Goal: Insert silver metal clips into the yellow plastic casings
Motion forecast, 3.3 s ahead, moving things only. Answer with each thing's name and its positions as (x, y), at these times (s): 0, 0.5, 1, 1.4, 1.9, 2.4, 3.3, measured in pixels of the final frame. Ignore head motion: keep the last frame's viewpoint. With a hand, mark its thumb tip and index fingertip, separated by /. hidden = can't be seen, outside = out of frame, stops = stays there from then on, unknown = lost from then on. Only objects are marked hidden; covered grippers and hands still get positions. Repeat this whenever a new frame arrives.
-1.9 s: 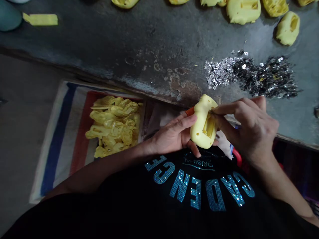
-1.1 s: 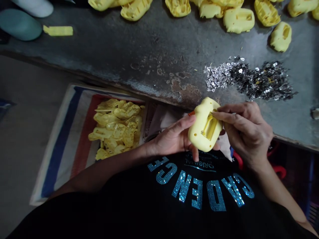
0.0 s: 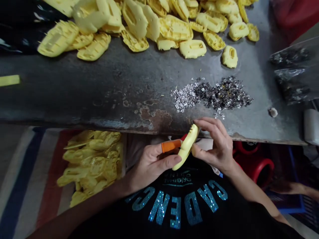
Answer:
yellow plastic casing: (186, 147) (171, 134) (171, 132) (172, 134) (171, 135) (172, 138) (177, 146)
silver metal clip: hidden hidden hidden hidden (203, 120) (201, 122) (184, 137)
left hand: (183, 156)/(185, 145) (163, 139)/(173, 110) (166, 135)/(177, 116) (167, 138)/(176, 117) (157, 132)/(181, 123) (160, 132)/(182, 128) (165, 141)/(189, 128)
right hand: (190, 142)/(192, 125) (209, 113)/(207, 105) (212, 115)/(210, 113) (213, 119)/(211, 120) (206, 121)/(201, 118) (202, 122)/(201, 122) (190, 140)/(181, 141)

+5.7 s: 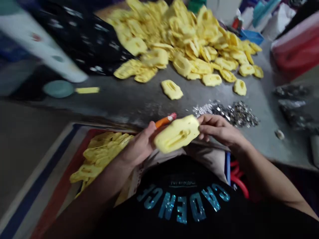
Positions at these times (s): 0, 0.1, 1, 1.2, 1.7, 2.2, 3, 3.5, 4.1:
yellow plastic casing: (177, 133) (179, 153) (194, 146) (196, 146) (204, 143) (193, 165) (202, 154) (201, 159) (202, 158)
silver metal clip: hidden hidden hidden hidden hidden hidden (229, 138) (213, 144) (216, 146)
left hand: (159, 124)/(174, 121) (175, 136)/(191, 139) (191, 130)/(207, 140) (193, 131)/(207, 139) (203, 158)/(202, 127) (188, 141)/(204, 148) (200, 137)/(214, 141) (199, 140)/(211, 143) (199, 140)/(213, 141)
right hand: (193, 129)/(195, 128) (199, 152)/(197, 149) (233, 137)/(229, 136) (234, 137)/(233, 132) (224, 143)/(227, 135) (210, 163)/(203, 150) (230, 139)/(229, 139) (217, 149)/(210, 146) (219, 149)/(213, 144)

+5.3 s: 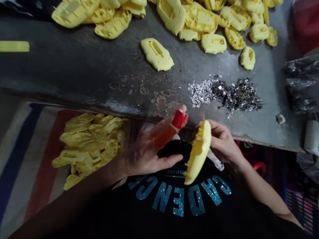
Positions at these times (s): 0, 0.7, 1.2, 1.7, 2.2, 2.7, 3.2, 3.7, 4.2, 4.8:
yellow plastic casing: (198, 152) (165, 118) (186, 135) (195, 143) (197, 142) (196, 143) (197, 145) (196, 144) (200, 143) (188, 128)
silver metal clip: hidden hidden (199, 127) (203, 131) (203, 132) (205, 132) hidden hidden hidden hidden
right hand: (196, 142)/(196, 134) (201, 104)/(201, 110) (199, 126)/(204, 129) (205, 130)/(209, 136) (206, 133)/(209, 137) (209, 135)/(204, 135) (210, 135)/(207, 129) (202, 140)/(204, 124) (212, 132)/(212, 117) (221, 100)/(216, 102)

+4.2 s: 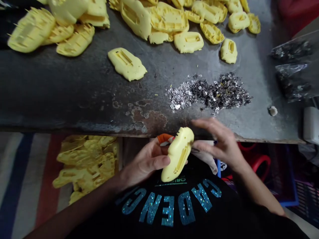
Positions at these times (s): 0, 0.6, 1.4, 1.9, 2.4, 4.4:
yellow plastic casing: (178, 155) (159, 142) (169, 150) (170, 153) (171, 152) hidden
yellow plastic casing: (127, 64) (127, 64) (127, 64) (127, 64) (127, 64) (112, 115)
silver metal clip: hidden (203, 102) (181, 141) (178, 147) (178, 146) hidden
left hand: (170, 158)/(175, 141) (147, 139)/(167, 129) (152, 142)/(183, 126) (154, 143)/(186, 134) (154, 144)/(185, 132) (96, 134)/(108, 117)
right hand: (193, 139)/(191, 123) (203, 102)/(199, 104) (181, 147)/(177, 144) (181, 151)/(172, 149) (184, 149)/(173, 152) (124, 129)/(105, 83)

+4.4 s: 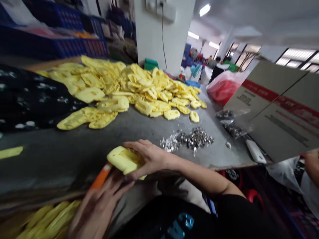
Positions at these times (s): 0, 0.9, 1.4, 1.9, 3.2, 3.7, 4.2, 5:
yellow plastic casing: (127, 162) (173, 173) (170, 184) (168, 190) (176, 189) (176, 186) (145, 165) (164, 167)
silver metal clip: hidden (193, 153) (184, 166) (178, 170) hidden hidden hidden hidden
left hand: (118, 176)/(123, 165) (162, 164)/(170, 162) (171, 167)/(186, 172) (170, 169)/(179, 166) (174, 179)/(179, 167) (173, 195)/(181, 177) (146, 195)/(144, 160) (152, 170)/(162, 164)
right hand: (127, 177)/(123, 142) (195, 153)/(193, 153) (187, 168)/(183, 167) (183, 174)/(178, 174) (182, 177)/(179, 169) (182, 174)/(180, 166) (179, 152)/(177, 151) (188, 155)/(186, 156)

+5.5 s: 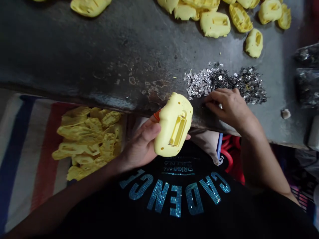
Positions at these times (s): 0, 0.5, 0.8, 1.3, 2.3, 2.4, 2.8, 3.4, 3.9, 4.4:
yellow plastic casing: (173, 125) (175, 122) (185, 130) (191, 137) (208, 150) (212, 151) (198, 131) (171, 118) (173, 119) (181, 130)
silver metal clip: hidden (205, 108) (202, 125) (200, 129) hidden hidden hidden hidden hidden hidden
left hand: (159, 121)/(185, 113) (159, 110)/(187, 114) (172, 118)/(196, 123) (181, 125)/(204, 126) (206, 170)/(208, 140) (212, 168)/(215, 143) (194, 142)/(196, 114) (159, 118)/(173, 104) (160, 116)/(175, 108) (170, 126)/(187, 115)
right hand: (209, 104)/(205, 106) (205, 109)/(204, 110) (204, 128)/(199, 128) (207, 131)/(197, 134) (207, 144)/(222, 128) (212, 146)/(228, 130) (218, 115)/(218, 108) (209, 104)/(205, 103) (205, 104)/(202, 104) (201, 112)/(200, 113)

